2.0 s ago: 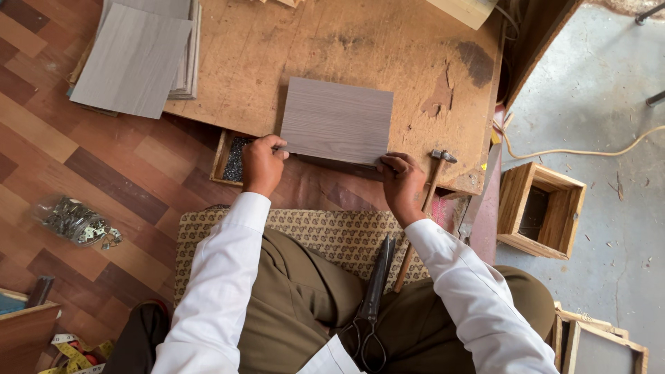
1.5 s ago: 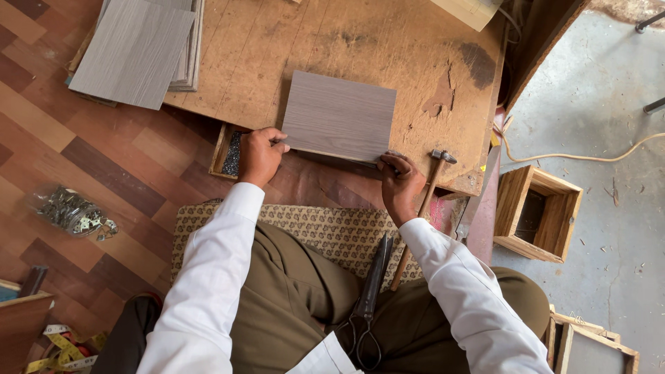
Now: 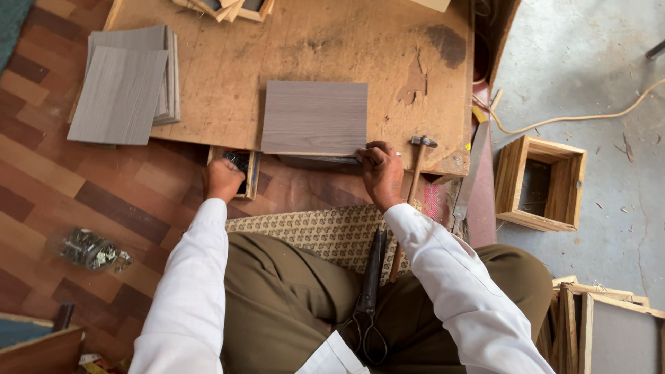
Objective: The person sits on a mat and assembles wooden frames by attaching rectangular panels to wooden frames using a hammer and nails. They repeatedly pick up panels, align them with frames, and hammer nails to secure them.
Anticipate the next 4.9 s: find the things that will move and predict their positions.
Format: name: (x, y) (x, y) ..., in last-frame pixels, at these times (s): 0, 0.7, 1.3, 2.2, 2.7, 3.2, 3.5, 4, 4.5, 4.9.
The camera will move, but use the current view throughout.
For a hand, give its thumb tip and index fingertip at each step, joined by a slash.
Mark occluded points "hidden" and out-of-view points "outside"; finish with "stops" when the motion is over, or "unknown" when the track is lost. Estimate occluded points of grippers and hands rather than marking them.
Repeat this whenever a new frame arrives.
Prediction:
wooden-handled hammer: (410, 199) (410, 199) (410, 199) (375, 194) (377, 190) (366, 197) (375, 197) (353, 192) stops
left hand: (241, 171)/(238, 169) (316, 145)/(319, 143) (346, 146)/(348, 146) (343, 149)/(344, 151) (335, 147)/(335, 147) (334, 146)/(334, 146) (301, 154)/(302, 143) (290, 154)/(282, 144) (243, 148)/(247, 151) (232, 180)/(238, 173)
right hand: (361, 155)/(361, 152) (362, 154)/(361, 152) (375, 160)/(379, 154) (381, 237)/(388, 225) (384, 233)/(386, 223) (383, 237)/(386, 223) (381, 237)/(388, 231) (362, 228)/(370, 218) stops

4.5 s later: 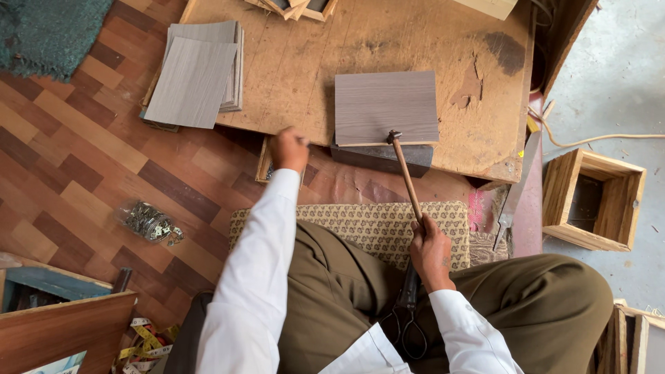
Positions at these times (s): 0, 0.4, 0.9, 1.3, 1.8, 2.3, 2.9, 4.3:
grey wood-grain panel on wooden frame: (386, 108) (386, 108) (386, 108) (386, 108) (387, 106) (388, 107) (384, 105) (406, 125)
wooden-handled hammer: (409, 188) (410, 187) (409, 188) (409, 186) (406, 184) (394, 181) (396, 167) (472, 184)
left hand: (303, 137)/(306, 140) (287, 168)/(293, 162) (284, 163)/(288, 163) (308, 139)/(309, 133) (353, 137)/(355, 136) (357, 139)/(356, 139) (347, 139)/(350, 133) (367, 164)/(359, 159)
right hand: (416, 223)/(423, 215) (416, 221)/(421, 213) (415, 222)/(420, 215) (415, 222)/(422, 214) (415, 221)/(423, 215) (410, 220)/(416, 211) (415, 214)/(418, 200) (447, 207)/(464, 194)

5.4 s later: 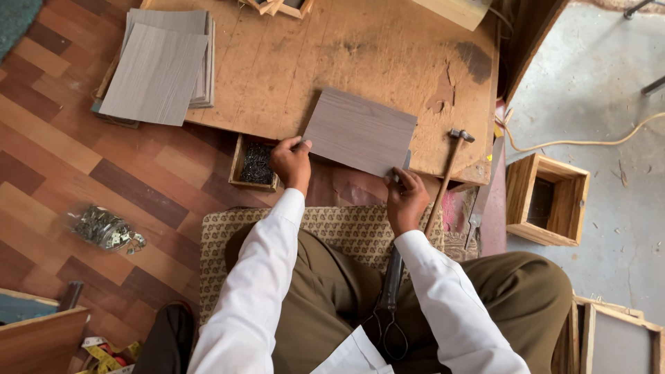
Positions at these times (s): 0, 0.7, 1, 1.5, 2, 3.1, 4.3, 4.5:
grey wood-grain panel on wooden frame: (359, 133) (358, 121) (358, 120) (357, 121) (354, 118) stops
wooden-handled hammer: (441, 193) (441, 193) (441, 193) (441, 193) (441, 193) (429, 195) (435, 189) (409, 190)
left hand: (309, 143)/(300, 139) (310, 137)/(306, 135) (262, 161)/(263, 155) (264, 165)/(269, 165) (343, 142)/(348, 140) (386, 150)/(387, 150) (374, 143)/(382, 133) (375, 144)/(381, 134)
right hand: (388, 175)/(396, 168) (405, 155)/(411, 151) (407, 155)/(412, 149) (403, 150)/(409, 146) (402, 149)/(406, 147) (419, 236)/(417, 231) (429, 236)/(439, 224) (414, 238)/(419, 229)

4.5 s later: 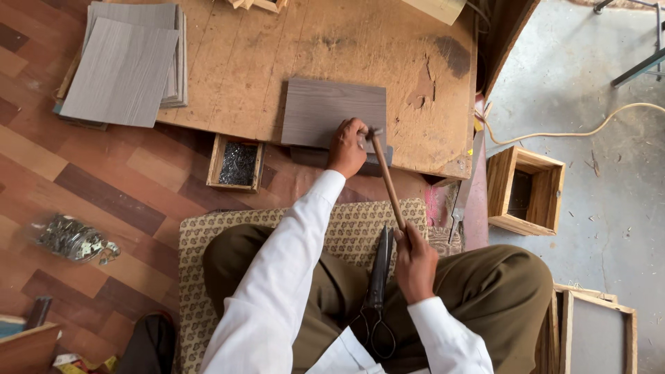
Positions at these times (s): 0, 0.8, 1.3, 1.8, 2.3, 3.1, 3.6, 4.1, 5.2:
grey wood-grain panel on wooden frame: (334, 114) (336, 117) (361, 115) stops
wooden-handled hammer: (391, 188) (393, 197) (374, 192) (371, 192) (372, 196) (371, 197) (373, 193) (365, 192) (364, 186)
left hand: (357, 141)/(363, 131) (300, 149)/(305, 128) (309, 144)/(306, 140) (242, 177)/(247, 176) (241, 156)/(243, 153) (324, 137)/(329, 136) (331, 144)/(333, 142) (331, 145)/(331, 142) (320, 140)/(328, 130)
right hand: (399, 235)/(403, 226) (395, 232)/(398, 229) (380, 225)/(383, 217) (379, 224)/(383, 216) (378, 225)/(382, 217) (379, 226)/(382, 219) (379, 224)/(384, 216) (377, 227)/(382, 216) (384, 219)/(390, 205)

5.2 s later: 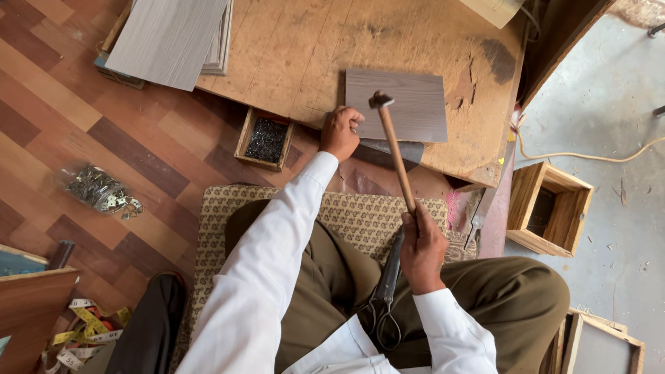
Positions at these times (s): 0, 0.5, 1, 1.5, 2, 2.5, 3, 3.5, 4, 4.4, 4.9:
left hand: (350, 127)/(360, 118) (350, 129)/(359, 117) (357, 118)/(362, 121) (351, 120)/(354, 119) (356, 126)/(359, 128) (357, 126)/(360, 129) (357, 128)/(360, 130) (361, 134)/(363, 133) (360, 132)/(361, 132) (352, 132)/(351, 130) (352, 132)/(351, 129)
right hand: (407, 214)/(415, 201) (409, 210)/(416, 200) (404, 221)/(408, 218) (403, 221)/(408, 218) (403, 221)/(407, 217) (402, 221)/(405, 219) (401, 221)/(405, 220) (401, 220)/(407, 212) (401, 217)/(407, 208) (410, 214)/(418, 202) (400, 216)/(406, 204)

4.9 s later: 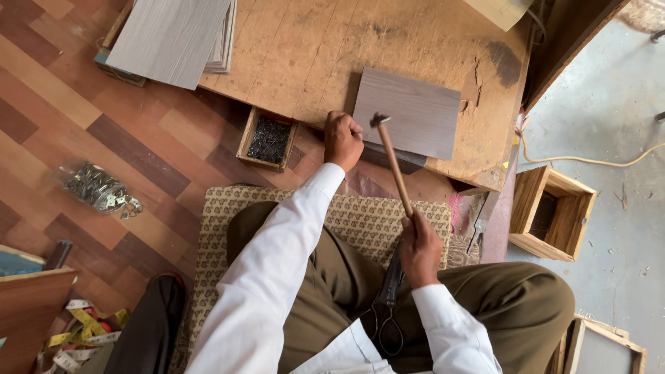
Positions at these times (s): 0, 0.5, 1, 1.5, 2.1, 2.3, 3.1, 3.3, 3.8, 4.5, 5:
grey wood-grain panel on wooden frame: (406, 113) (405, 114) (405, 117) (410, 129) (384, 108) (384, 108) (384, 108) (384, 108) (384, 108) (384, 108) (386, 117)
wooden-handled hammer: (398, 178) (397, 181) (456, 182) (452, 195) (451, 197) (453, 199) (447, 199) stops
small metal hanger tab: hidden hidden hidden hidden hidden hidden hidden (115, 221) (231, 206) (397, 183) (387, 170)
left hand: (356, 134)/(355, 131) (355, 133)/(354, 132) (354, 127)/(349, 108) (371, 124)/(370, 125) (391, 165)/(388, 170) (367, 171)/(360, 157) (112, 209)/(108, 204) (117, 213)/(112, 212) (330, 206)/(334, 195) (369, 156)/(365, 153) (378, 167)/(381, 168)
right hand: (405, 220)/(411, 208) (403, 223)/(407, 214) (442, 220)/(433, 216) (443, 218)/(429, 216) (447, 216)/(454, 212) (452, 204)/(452, 204) (440, 216)/(440, 211) (439, 216)/(439, 210) (365, 231)/(370, 215) (400, 185)/(397, 184) (394, 171)/(390, 172)

